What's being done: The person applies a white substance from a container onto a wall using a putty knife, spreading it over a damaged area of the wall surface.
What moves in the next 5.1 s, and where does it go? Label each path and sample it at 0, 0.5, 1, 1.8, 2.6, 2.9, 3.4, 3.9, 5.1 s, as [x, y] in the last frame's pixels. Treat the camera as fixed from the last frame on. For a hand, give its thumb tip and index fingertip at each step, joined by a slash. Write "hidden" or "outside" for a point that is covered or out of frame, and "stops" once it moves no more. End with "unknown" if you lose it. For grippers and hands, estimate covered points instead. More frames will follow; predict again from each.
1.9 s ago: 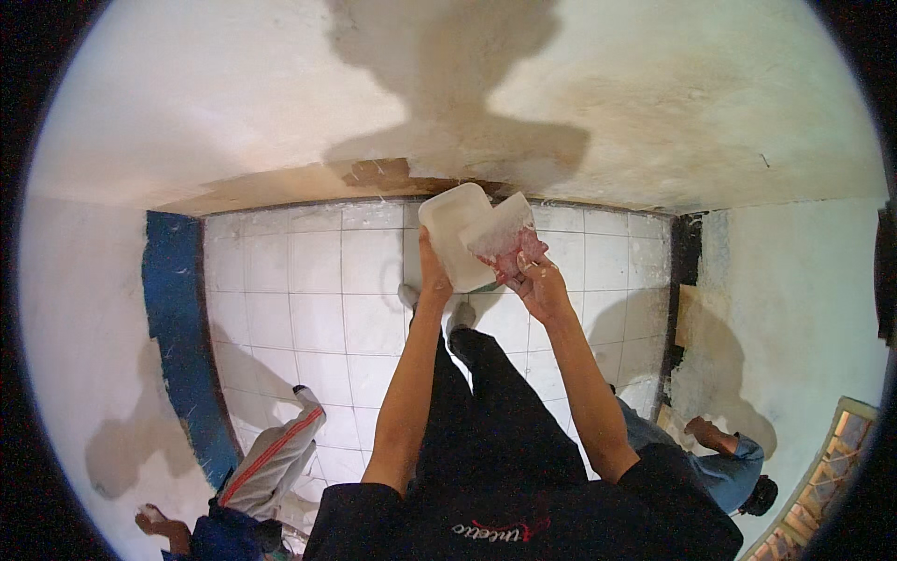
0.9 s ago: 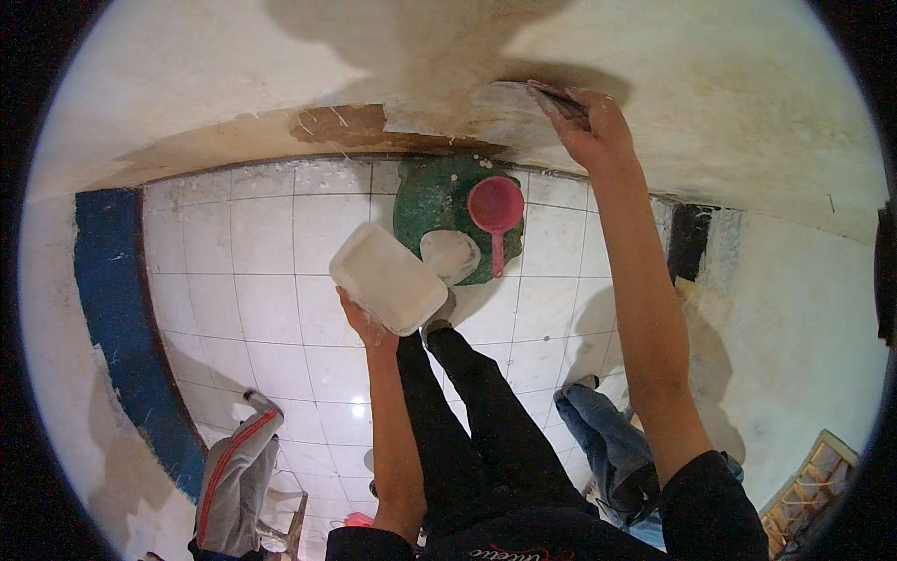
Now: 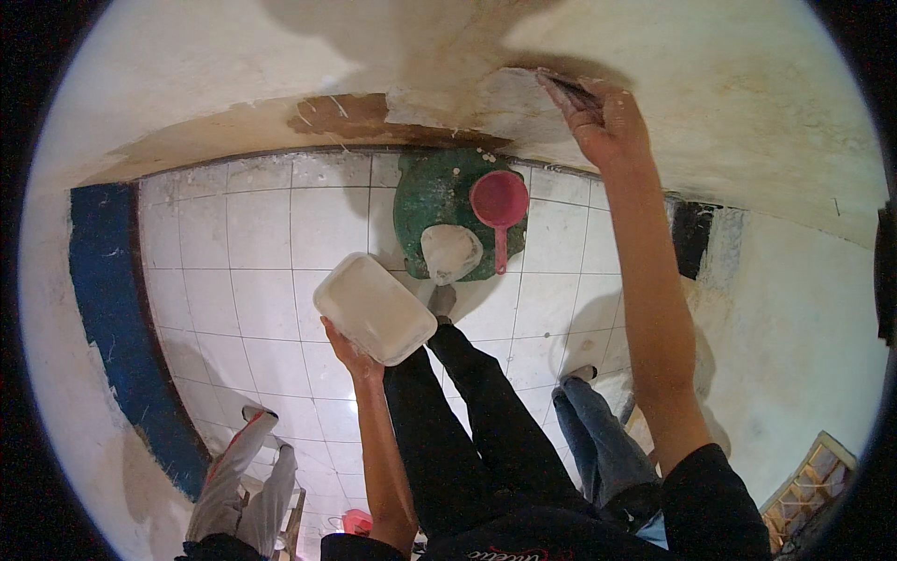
white plastic container: [374, 310] [370, 312] [366, 324] [351, 347] [380, 344] [386, 344] [380, 332] [394, 315] [458, 250]
red putty knife: [561, 86] [608, 115] [562, 106] [527, 127] [546, 129] [593, 63] [508, 120] [579, 114] [487, 253]
left hand: [322, 320]/[339, 295] [318, 323]/[336, 297] [315, 332]/[329, 309] [307, 359]/[312, 338] [330, 352]/[345, 327] [337, 352]/[351, 328] [327, 342]/[344, 316] [337, 319]/[359, 293] [414, 237]/[436, 228]
right hand: [585, 77]/[566, 67] [639, 127]/[624, 118] [571, 108]/[564, 95] [542, 125]/[533, 116] [569, 130]/[553, 122] [631, 71]/[607, 61] [508, 131]/[506, 114] [626, 137]/[604, 116] [519, 250]/[514, 242]

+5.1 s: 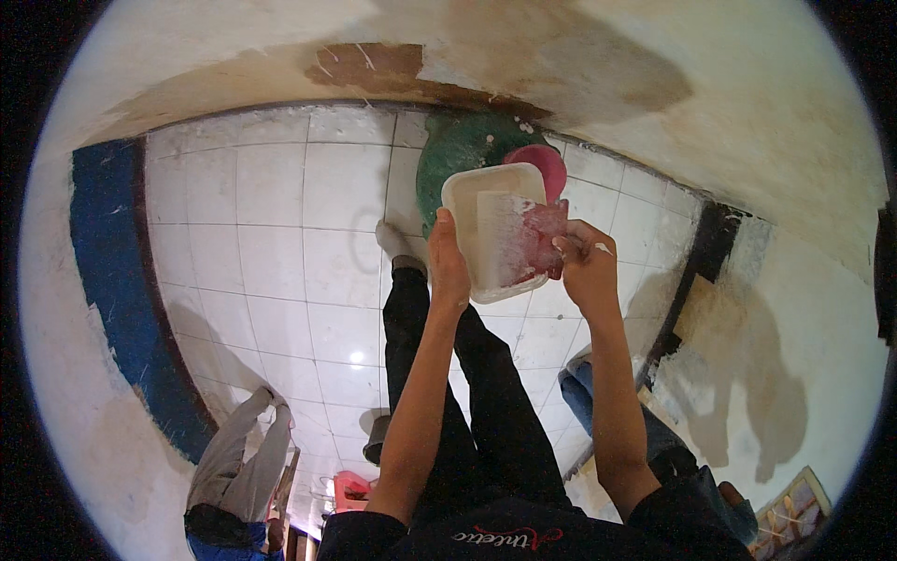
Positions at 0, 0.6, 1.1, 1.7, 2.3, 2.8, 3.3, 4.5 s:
white plastic container: [491, 231] [472, 202] [416, 241] [404, 270] [376, 274] [387, 276] [402, 283] [413, 295]
red putty knife: [523, 238] [558, 194] [547, 99] [533, 121] [580, 95] [548, 120] [556, 125] [628, 102]
left hand: [442, 214]/[467, 202] [410, 185]/[440, 177] [357, 235]/[388, 215] [348, 267]/[375, 247] [320, 282]/[339, 257] [327, 281]/[346, 257] [343, 285]/[363, 260] [355, 296]/[374, 269]
right hand: [559, 240]/[554, 230] [572, 227]/[570, 205] [547, 104]/[541, 88] [536, 138]/[535, 122] [589, 101]/[585, 86] [556, 130]/[556, 113] [563, 116]/[560, 102] [637, 125]/[638, 102]

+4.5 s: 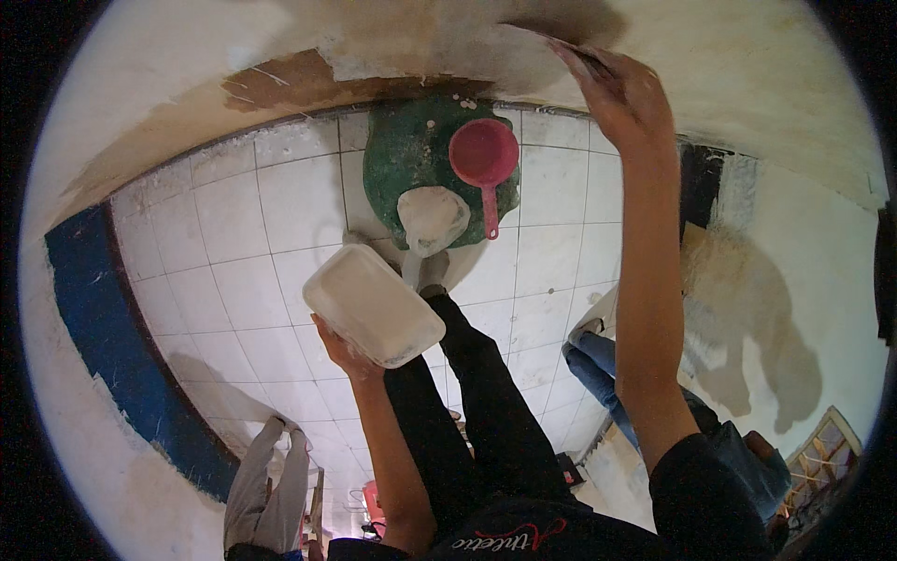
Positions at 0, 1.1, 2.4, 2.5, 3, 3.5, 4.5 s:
white plastic container: [374, 306] [367, 326] [342, 328] [335, 324] [341, 332] [332, 333] [373, 432]
red putty knife: [569, 50] [593, 73] [510, 78] [503, 61] [777, 38] [702, 39] [632, 477]
left hand: [313, 319]/[330, 286] [303, 340]/[320, 306] [282, 343]/[299, 310] [273, 340]/[290, 306] [280, 343]/[300, 311] [266, 347]/[288, 310] [274, 454]/[314, 397]
right hand: [584, 74]/[581, 49] [622, 79]/[602, 70] [531, 72]/[510, 64] [509, 58]/[503, 43] [801, 89]/[782, 72] [726, 21]/[708, 17] [642, 490]/[648, 457]

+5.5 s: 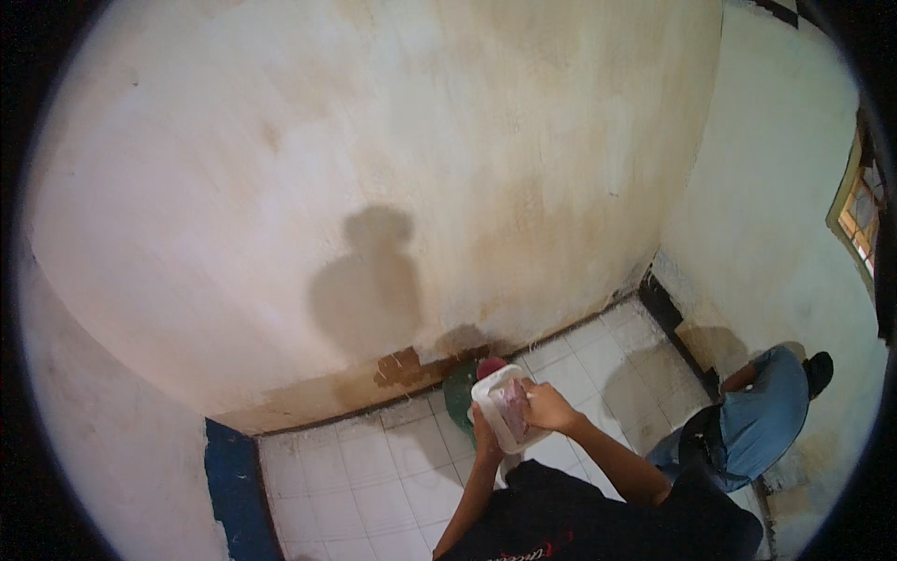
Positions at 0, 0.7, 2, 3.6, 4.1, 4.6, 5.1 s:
white plastic container: [507, 410] [519, 399] [510, 334] [491, 386] [488, 391] [489, 392] [497, 380]
red putty knife: [512, 405] [525, 384] [534, 324] [500, 133] [502, 120] [543, 77] [500, 161]
left hand: [471, 402]/[494, 389] [484, 380]/[508, 373] [473, 325]/[495, 317] [452, 388]/[470, 373] [454, 389]/[472, 369] [453, 393]/[467, 380] [459, 377]/[488, 354]
right hand: [516, 405]/[518, 384] [554, 379]/[528, 374] [563, 323]/[558, 319] [522, 128]/[512, 115] [538, 94]/[529, 87] [570, 67]/[568, 59] [520, 154]/[511, 146]

